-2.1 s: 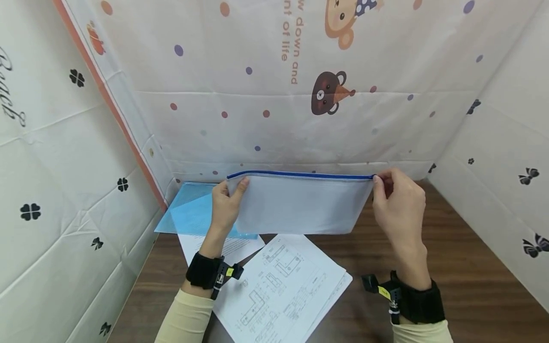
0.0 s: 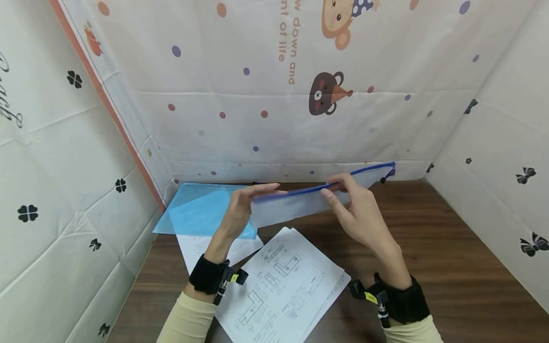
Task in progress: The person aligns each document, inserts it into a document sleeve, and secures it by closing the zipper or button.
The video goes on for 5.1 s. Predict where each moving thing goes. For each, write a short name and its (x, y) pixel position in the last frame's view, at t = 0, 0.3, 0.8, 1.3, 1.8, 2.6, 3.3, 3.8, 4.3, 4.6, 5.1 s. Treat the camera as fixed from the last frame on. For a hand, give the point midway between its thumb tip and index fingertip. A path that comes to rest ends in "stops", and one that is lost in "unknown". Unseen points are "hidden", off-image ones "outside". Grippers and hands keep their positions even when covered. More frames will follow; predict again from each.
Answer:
clear zipper sleeve with documents: (311, 203) (313, 196) (283, 174) hidden (345, 233) (358, 225) (345, 224) (348, 245) stops
left hand: (265, 193) (264, 178) (265, 186) (280, 191) (317, 215) (325, 209) (326, 220) (275, 201) (257, 210) (253, 209) (255, 192)
right hand: (329, 189) (339, 189) (350, 173) (359, 186) (387, 210) (391, 213) (380, 212) (380, 216) (381, 218) (368, 208) (321, 205)

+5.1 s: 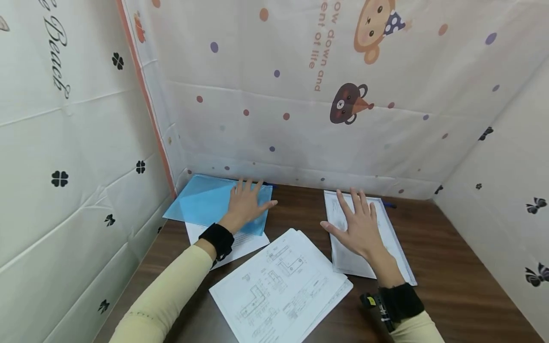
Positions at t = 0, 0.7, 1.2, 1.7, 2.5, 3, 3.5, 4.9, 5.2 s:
blue mesh zipper sleeve: (220, 203) (220, 203) (220, 203) (225, 201) (296, 182) (313, 192) (347, 222) stops
left hand: (270, 191) (282, 194) (266, 216) (267, 208) (276, 196) (288, 209) (308, 197) (306, 207) (307, 208)
right hand: (335, 208) (319, 209) (306, 211) (301, 214) (327, 190) (340, 188) (342, 201) (303, 210) (304, 209)

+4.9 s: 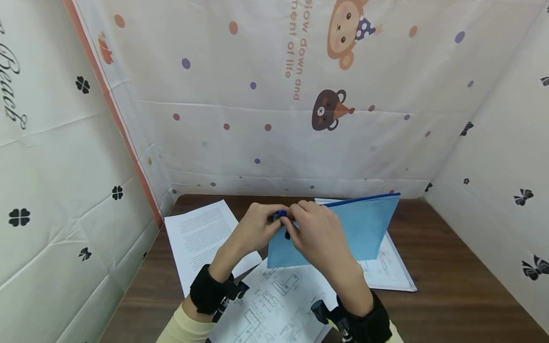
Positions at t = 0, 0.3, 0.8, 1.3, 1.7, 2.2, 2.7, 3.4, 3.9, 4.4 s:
blue mesh zipper sleeve: (338, 230) (340, 230) (338, 229) (335, 228) (335, 227) (337, 228) (330, 229) (320, 230) stops
right hand: (287, 223) (288, 221) (282, 213) (288, 225) (289, 215) (284, 218) (296, 211) (301, 208) (306, 207) (309, 207)

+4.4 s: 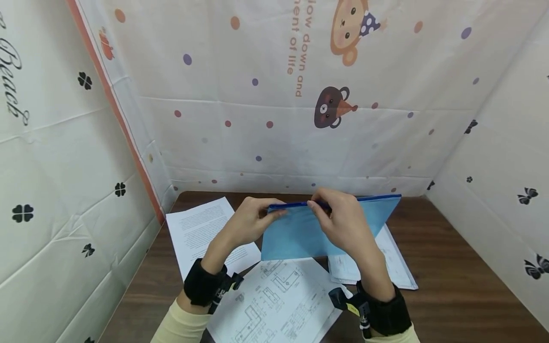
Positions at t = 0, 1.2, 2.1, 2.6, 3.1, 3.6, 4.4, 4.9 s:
blue mesh zipper sleeve: (323, 229) (319, 226) (317, 223) (315, 221) (311, 217) (300, 205) (294, 197) (299, 195)
left hand: (288, 213) (283, 211) (277, 207) (274, 203) (271, 201) (251, 184) (234, 173) (242, 176)
right hand: (312, 206) (326, 201) (328, 200) (339, 196) (351, 191) (363, 184) (384, 174) (381, 173)

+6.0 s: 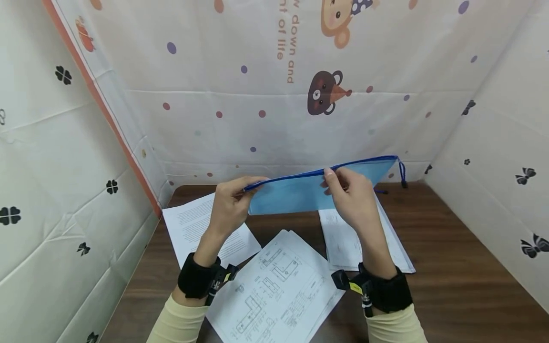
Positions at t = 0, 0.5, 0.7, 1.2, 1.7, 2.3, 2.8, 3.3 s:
blue mesh zipper sleeve: (316, 190) (327, 187) (323, 189) (296, 192) (286, 194) (285, 191) (281, 186) hidden
left hand: (264, 184) (275, 194) (283, 202) (288, 213) (286, 208) (280, 203) (268, 197) unknown
right hand: (328, 176) (334, 171) (323, 178) (293, 198) (290, 196) (293, 193) (305, 190) unknown

